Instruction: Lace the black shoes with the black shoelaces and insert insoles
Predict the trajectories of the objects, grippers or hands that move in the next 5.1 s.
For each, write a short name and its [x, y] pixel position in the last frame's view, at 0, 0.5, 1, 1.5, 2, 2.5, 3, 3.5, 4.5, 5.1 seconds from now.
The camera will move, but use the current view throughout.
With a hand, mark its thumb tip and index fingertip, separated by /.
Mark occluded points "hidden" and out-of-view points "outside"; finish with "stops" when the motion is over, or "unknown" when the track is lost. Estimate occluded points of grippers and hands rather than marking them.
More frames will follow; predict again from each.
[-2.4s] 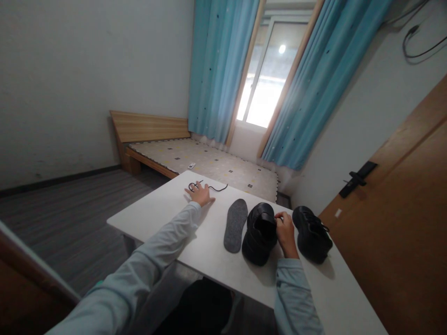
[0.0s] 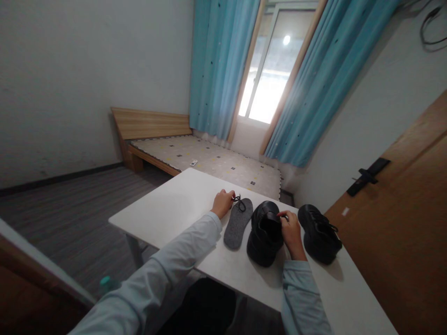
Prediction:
gray insole: [237, 224] [237, 224] [237, 228] [237, 224] [238, 221] [263, 217] [267, 212] [268, 221] hidden [276, 292]
black shoe: [265, 234] [265, 234] [265, 234] [265, 234] [265, 234] [262, 235] [260, 238] [261, 240] [265, 254] hidden
left hand: [233, 201]/[234, 197] [239, 201]/[240, 201] [251, 225]/[249, 215] [245, 217]/[248, 214] [244, 217]/[246, 213] [259, 214]/[261, 209] [263, 219]/[265, 220] [270, 199]/[278, 185] [271, 206]/[278, 207] [267, 220]/[277, 225]
right hand: [282, 218]/[278, 217] [282, 218]/[278, 217] [282, 218]/[278, 216] [281, 217]/[278, 216] [281, 215]/[278, 215] [279, 209]/[273, 211] [270, 211]/[272, 207] [271, 211]/[270, 207] [270, 216]/[271, 208] [273, 214]/[276, 215]

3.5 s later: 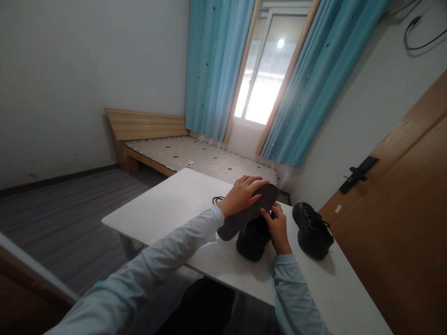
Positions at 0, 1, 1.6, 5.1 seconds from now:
gray insole: [248, 212] [242, 253] [247, 268] hidden
black shoe: [254, 237] [258, 251] hidden [249, 231]
left hand: [260, 196]/[268, 182] [260, 202]/[267, 203] [258, 217]/[267, 221] [268, 217]/[274, 207]
right hand: [262, 208]/[261, 204] [262, 213]/[262, 206] [264, 211]/[267, 212] [264, 217]/[259, 208]

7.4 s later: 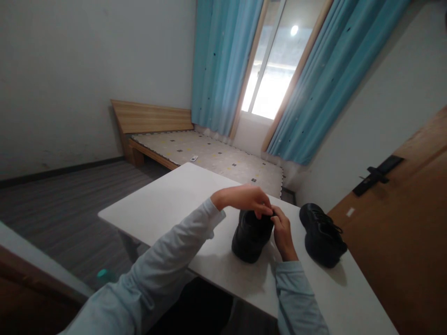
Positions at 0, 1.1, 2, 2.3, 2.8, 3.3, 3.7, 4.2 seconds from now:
black shoelace: hidden [219, 198] [230, 203] [230, 207] stops
left hand: [270, 214]/[269, 215] [240, 197]/[242, 197] [247, 194]/[248, 195] [247, 201]/[247, 201] [245, 203]/[245, 202] [243, 201]/[245, 201] stops
right hand: [273, 217]/[264, 209] [264, 209]/[260, 210] [262, 206]/[257, 203] [262, 206]/[257, 204] [259, 206]/[254, 204] stops

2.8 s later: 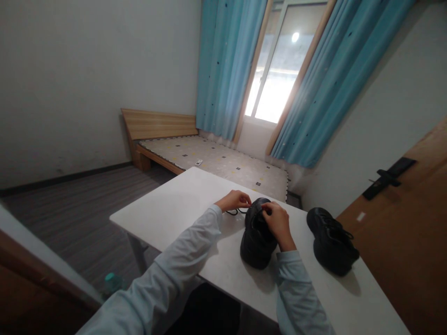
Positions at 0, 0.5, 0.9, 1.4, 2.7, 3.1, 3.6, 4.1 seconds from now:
black shoelace: [235, 211] [236, 211] [236, 211] [236, 211] [223, 206] [224, 206] [227, 206] [229, 205]
left hand: [250, 207]/[251, 206] [249, 205]/[250, 204] [250, 204]/[251, 205] [251, 203]/[250, 204] [257, 204]/[254, 204] [259, 203]/[258, 200] [262, 203]/[263, 207] [260, 193]/[259, 200]
right hand: [264, 210]/[259, 208] [265, 208]/[260, 206] [266, 207]/[259, 205] [265, 208]/[259, 205] [262, 207]/[259, 208] [265, 206]/[262, 208] [266, 201]/[265, 204] [276, 212]/[277, 203]

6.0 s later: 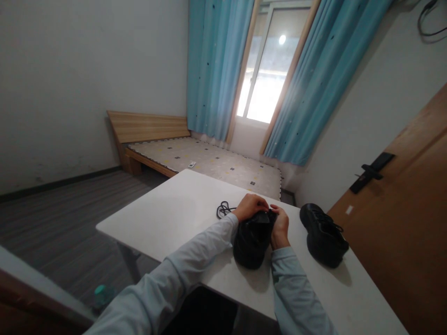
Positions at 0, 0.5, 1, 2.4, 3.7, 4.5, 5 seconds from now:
black shoelace: [224, 210] [224, 210] [225, 210] [250, 212] [260, 205] [261, 204] [260, 207]
left hand: [268, 210]/[269, 209] [268, 209]/[267, 207] [268, 206]/[267, 205] [233, 211]/[233, 207] [259, 200]/[261, 196] [263, 200]/[263, 200] [264, 203]/[264, 200]

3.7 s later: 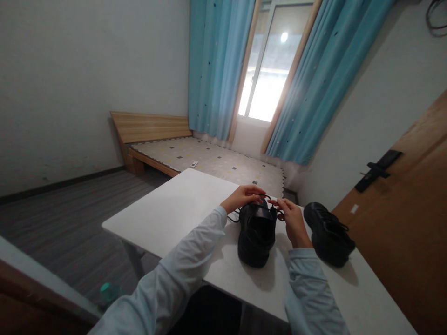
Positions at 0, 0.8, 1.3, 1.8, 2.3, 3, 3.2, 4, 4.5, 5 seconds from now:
black shoelace: [264, 203] [266, 202] [264, 206] [265, 207] [264, 206] [248, 191] [253, 186] [276, 154] [282, 147] [295, 143]
left hand: [264, 199]/[265, 194] [267, 198]/[267, 198] [269, 201]/[268, 198] [270, 205]/[266, 202] [269, 204]/[271, 199] [259, 181]/[256, 180] [265, 171]/[263, 171] [290, 114]/[290, 114] [305, 78]/[306, 77] [331, 79]/[334, 80]
right hand: [276, 199]/[273, 204] [269, 199]/[266, 204] [270, 199]/[267, 204] [269, 199]/[268, 206] [274, 197]/[270, 203] [260, 213]/[267, 197] stops

